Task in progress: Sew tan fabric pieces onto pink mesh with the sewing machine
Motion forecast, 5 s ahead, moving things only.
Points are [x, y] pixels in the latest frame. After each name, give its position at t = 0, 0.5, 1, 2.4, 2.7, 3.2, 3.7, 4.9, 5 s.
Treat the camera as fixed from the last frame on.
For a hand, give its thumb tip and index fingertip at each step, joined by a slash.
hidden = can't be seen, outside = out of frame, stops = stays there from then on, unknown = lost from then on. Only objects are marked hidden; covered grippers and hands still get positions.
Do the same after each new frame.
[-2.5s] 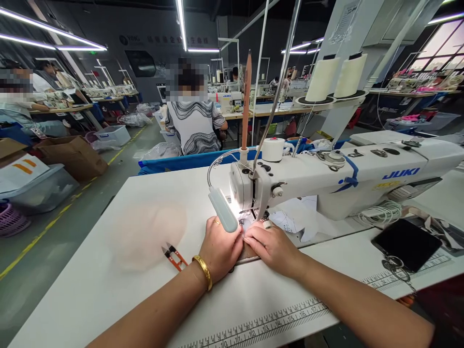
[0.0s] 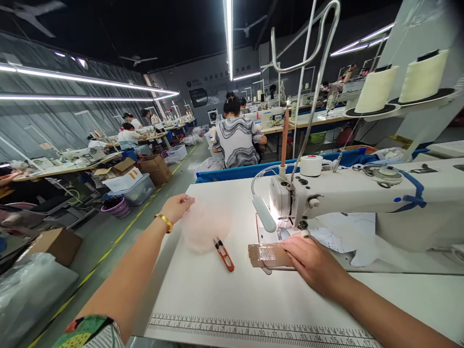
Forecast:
sheer pink mesh piece: hidden [322, 240] [322, 241] [286, 265] [284, 272] [297, 274] [288, 261] [290, 265] [290, 265]
right hand: [292, 250]/[279, 250] [321, 238]/[316, 233] [334, 264]/[324, 261] [313, 266]/[302, 261] [321, 277]/[308, 268] [326, 279]/[309, 261] [288, 247]/[291, 252] stops

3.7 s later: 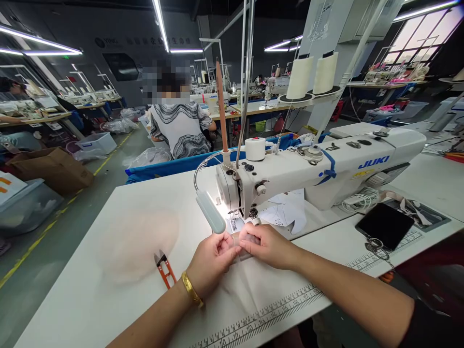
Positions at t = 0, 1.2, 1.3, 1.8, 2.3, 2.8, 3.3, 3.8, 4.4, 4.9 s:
sheer pink mesh piece: [243, 259] [245, 264] [245, 264] [246, 261] [244, 259] [245, 253] [242, 251] [240, 238] [241, 254] [242, 248]
left hand: [241, 246]/[232, 249] [246, 245]/[240, 248] [245, 244]/[238, 251] [235, 243]/[239, 249] [237, 246]/[241, 243] [237, 246]/[240, 237] [242, 281]/[240, 253] [230, 242]/[236, 238] [239, 249]/[242, 259] [231, 252]/[242, 257]
right hand: [241, 244]/[245, 248] [243, 245]/[246, 248] [243, 244]/[246, 248] [242, 235]/[243, 237] [246, 236]/[238, 241] [247, 231]/[238, 234] [245, 266]/[242, 248] [247, 230]/[244, 238] [245, 251]/[256, 258] [245, 255]/[259, 257]

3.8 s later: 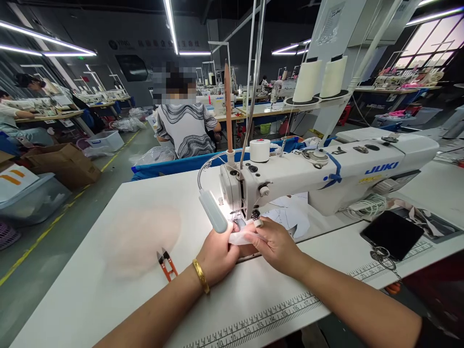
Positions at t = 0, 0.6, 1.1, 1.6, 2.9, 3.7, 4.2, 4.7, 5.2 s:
sheer pink mesh piece: [241, 239] [242, 255] [243, 249] [242, 247] [240, 244] [236, 240] [234, 237] [240, 248] [240, 248]
left hand: [231, 242]/[237, 239] [240, 250]/[243, 259] [232, 252]/[243, 258] [232, 241]/[240, 246] [226, 244]/[237, 250] [227, 237]/[233, 246] [226, 233]/[229, 238] [238, 261]/[232, 261] [233, 250]/[236, 254]
right hand: [248, 231]/[245, 238] [246, 252]/[257, 260] [246, 256]/[259, 259] [240, 269]/[243, 245] [247, 247]/[251, 252] [246, 241]/[248, 247] [245, 239]/[242, 241] [250, 247]/[243, 252] [254, 247]/[246, 251]

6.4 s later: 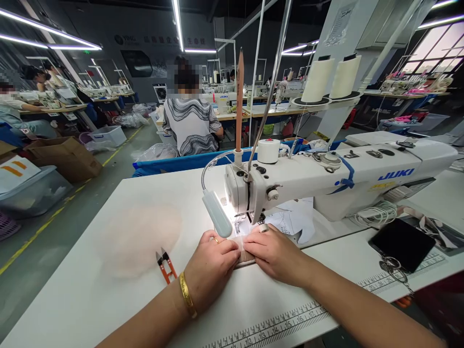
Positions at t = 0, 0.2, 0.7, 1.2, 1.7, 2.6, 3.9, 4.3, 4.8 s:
sheer pink mesh piece: [242, 248] [240, 247] [237, 242] [239, 242] [237, 237] [224, 252] [244, 260] stops
left hand: [234, 254]/[241, 262] [232, 246]/[237, 255] [230, 233]/[231, 246] [229, 243]/[239, 250] [229, 235]/[236, 236] [211, 239]/[208, 231] [232, 249]/[242, 238] [234, 245]/[244, 239] [233, 245]/[243, 246]
right hand: [256, 251]/[248, 256] [257, 247]/[243, 249] [251, 241]/[240, 243] [255, 244]/[243, 247] [254, 238]/[241, 233] [247, 277]/[235, 281] [248, 247]/[251, 255] [249, 246]/[253, 256] [248, 248]/[250, 253]

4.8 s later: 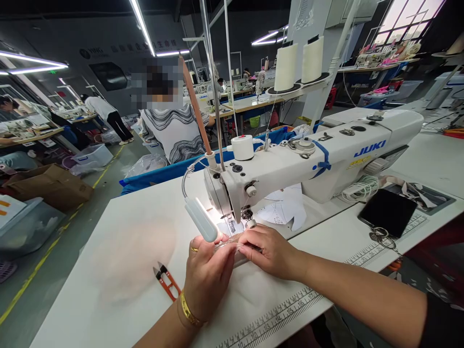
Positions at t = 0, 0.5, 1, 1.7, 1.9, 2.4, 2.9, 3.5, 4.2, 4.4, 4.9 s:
sheer pink mesh piece: [241, 261] [245, 270] [246, 264] [242, 255] [242, 254] [242, 251] [236, 250] [241, 241] [240, 248] stops
left hand: [226, 248]/[236, 247] [240, 263]/[241, 271] [234, 250]/[236, 255] [233, 251]/[239, 244] [234, 249]/[238, 241] [234, 247]/[238, 237] [223, 251]/[238, 237] [230, 238]/[233, 247] [230, 250]/[239, 255] [227, 242]/[236, 248] [225, 244]/[237, 250]
right hand: [241, 247]/[244, 252] [249, 268]/[253, 269] [243, 242]/[245, 245] [247, 240]/[238, 244] [247, 238]/[239, 243] [247, 235]/[238, 238] [245, 268]/[249, 262] [243, 229]/[252, 244] [247, 277]/[254, 263] [246, 270]/[248, 258] [255, 245]/[251, 254]

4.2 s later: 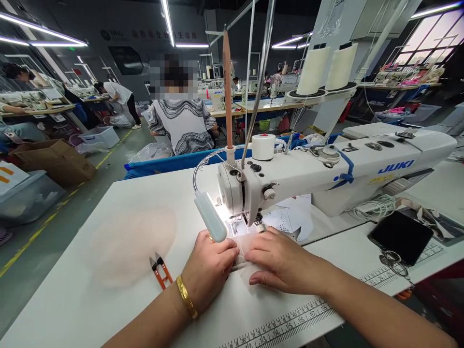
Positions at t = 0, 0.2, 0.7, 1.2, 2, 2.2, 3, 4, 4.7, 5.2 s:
sheer pink mesh piece: [243, 250] [240, 251] [240, 249] [241, 250] [235, 246] [235, 247] [237, 246] [240, 246] [236, 239] [232, 237]
left hand: [232, 250]/[241, 258] [230, 243]/[238, 250] [229, 244]/[239, 252] [231, 250]/[239, 259] [227, 239]/[234, 244] [227, 236]/[234, 242] [233, 261]/[232, 266] [236, 257]/[243, 261] [228, 241]/[236, 244] unknown
right hand: [248, 282]/[255, 268] [247, 274]/[250, 261] [258, 249]/[253, 259] [248, 266]/[254, 264] [242, 255]/[243, 249] [242, 253]/[241, 245] [248, 252]/[239, 252] [253, 247]/[244, 248] [250, 241]/[239, 235] [249, 241]/[238, 238]

